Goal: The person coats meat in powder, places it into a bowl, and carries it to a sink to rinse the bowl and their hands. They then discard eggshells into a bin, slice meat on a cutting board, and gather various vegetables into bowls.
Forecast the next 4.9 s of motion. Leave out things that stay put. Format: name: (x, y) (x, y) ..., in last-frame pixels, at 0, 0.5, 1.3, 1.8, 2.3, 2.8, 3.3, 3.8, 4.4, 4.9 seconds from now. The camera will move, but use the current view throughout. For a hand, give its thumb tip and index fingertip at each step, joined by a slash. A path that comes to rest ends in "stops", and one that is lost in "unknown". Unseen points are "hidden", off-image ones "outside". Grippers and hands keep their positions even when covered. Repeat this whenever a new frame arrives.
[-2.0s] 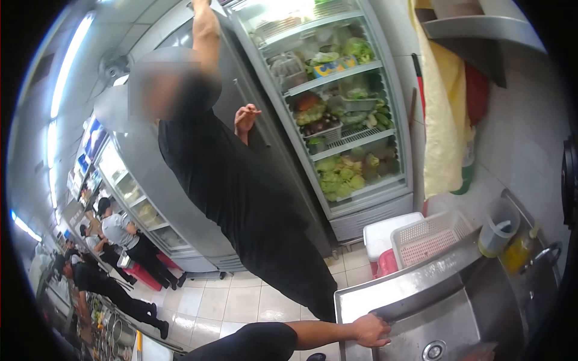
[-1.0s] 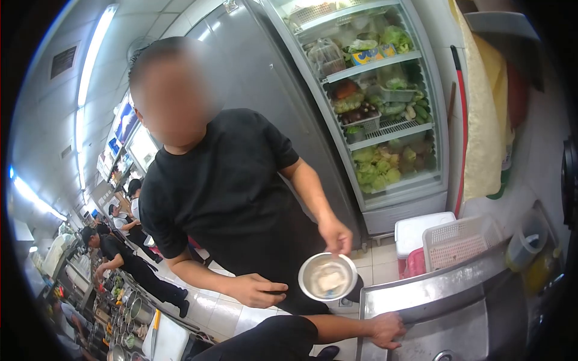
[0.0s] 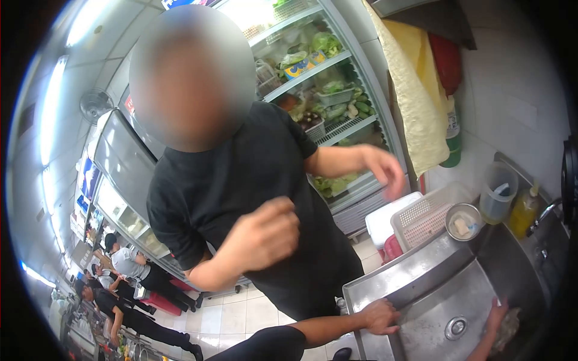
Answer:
curved chrome faucet: (545, 217) (545, 217) (545, 217) (557, 210) hidden hidden hidden hidden hidden hidden
right hand: (500, 297)/(505, 296) (517, 283)/(528, 283) (507, 257)/(509, 255) (542, 225)/(532, 219) (521, 308)/(517, 305) (524, 315)/(521, 304) (541, 282)/(535, 281) (552, 263)/(547, 266) (557, 241)/(554, 243) (458, 326)/(466, 324)

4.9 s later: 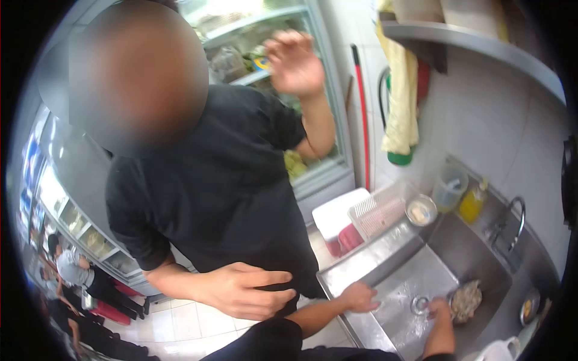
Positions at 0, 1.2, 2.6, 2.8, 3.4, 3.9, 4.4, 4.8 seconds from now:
left hand: (378, 303)/(369, 297) outside/(367, 356) outside outside outside outside outside outside
right hand: (426, 301)/(432, 299) outside outside outside outside outside unknown

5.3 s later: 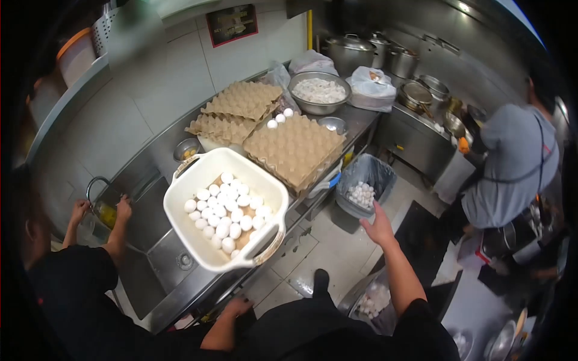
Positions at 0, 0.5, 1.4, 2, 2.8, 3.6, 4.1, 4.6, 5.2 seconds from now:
small steel bowl: (331, 125) (334, 127) (217, 160) (152, 197) (204, 256) stops
left hand: (254, 303)/(244, 300) (239, 313)/(234, 313) (201, 170)/(198, 170) (154, 208)/(156, 208) (203, 260)/(200, 263) (174, 206)/(161, 208) (204, 222)/(179, 210) (263, 266)/(240, 243) (264, 268)/(240, 245)
right hand: (362, 220)/(376, 201) (344, 138)/(345, 131) (244, 169)/(235, 143) (259, 199)/(257, 181) (254, 206)/(257, 184) (255, 209)/(257, 187) (260, 206)/(269, 186) (429, 215)/(429, 231) unknown

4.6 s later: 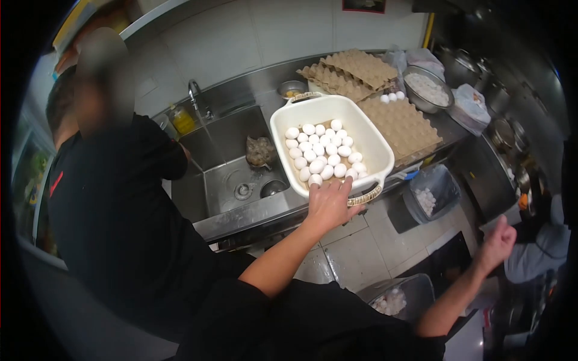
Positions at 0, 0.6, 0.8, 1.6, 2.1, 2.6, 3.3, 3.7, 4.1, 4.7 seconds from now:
small steel bowl: hidden hidden hidden outside outside (378, 308) (269, 157) (257, 167) (275, 184) hidden
left hand: (360, 209)/(348, 179) (359, 210)/(348, 180) (377, 251)/(370, 214) outside outside (363, 295)/(374, 286) (269, 174)/(271, 171) (254, 173)/(244, 167) (267, 185)/(263, 181) (271, 174)/(261, 170)

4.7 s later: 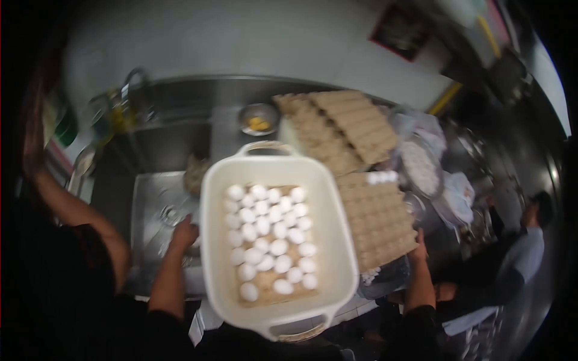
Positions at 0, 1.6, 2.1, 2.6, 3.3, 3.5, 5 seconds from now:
small steel bowl: (414, 209) (182, 192) hidden hidden hidden hidden hidden
left hand: (198, 227)/(189, 214) (179, 213)/(179, 208) (225, 222)/(222, 209) (238, 312)/(232, 295) outside unknown
right hand: (407, 239)/(416, 229) (353, 338)/(369, 323) outside unknown

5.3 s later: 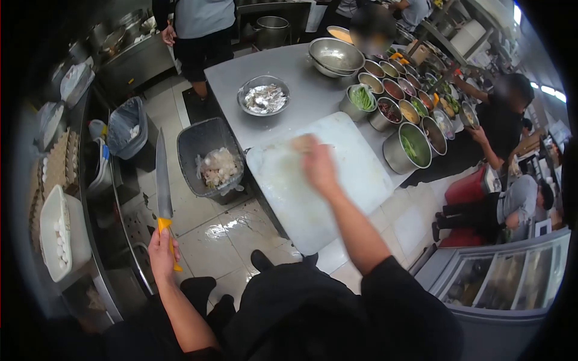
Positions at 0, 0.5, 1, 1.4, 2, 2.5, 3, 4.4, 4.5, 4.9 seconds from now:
yellow-handled knife: (164, 199) (172, 194) (186, 214) (202, 199) (191, 220) (189, 232) (221, 193) (323, 187) stops
beige wiping cloth: (303, 144) (273, 183) (299, 153) (196, 217) (189, 253) (292, 131) (378, 215) (371, 145) stops
left hand: (165, 229)/(170, 225) (170, 221)/(178, 221) (184, 234)/(191, 239) (203, 244)/(210, 242) (210, 268)/(199, 268) (209, 274)/(202, 278) (226, 237)/(219, 239) (412, 134)/(404, 118) (407, 125)/(398, 112) (421, 92)/(416, 82)
right hand: (307, 159)/(311, 140) (285, 194)/(286, 185) (303, 165)/(307, 154) (210, 215)/(195, 207) (193, 244)/(183, 241) (291, 140)/(288, 129) (374, 218)/(368, 216) (453, 184)/(454, 183) (447, 183)/(449, 181) (435, 223)/(438, 232)

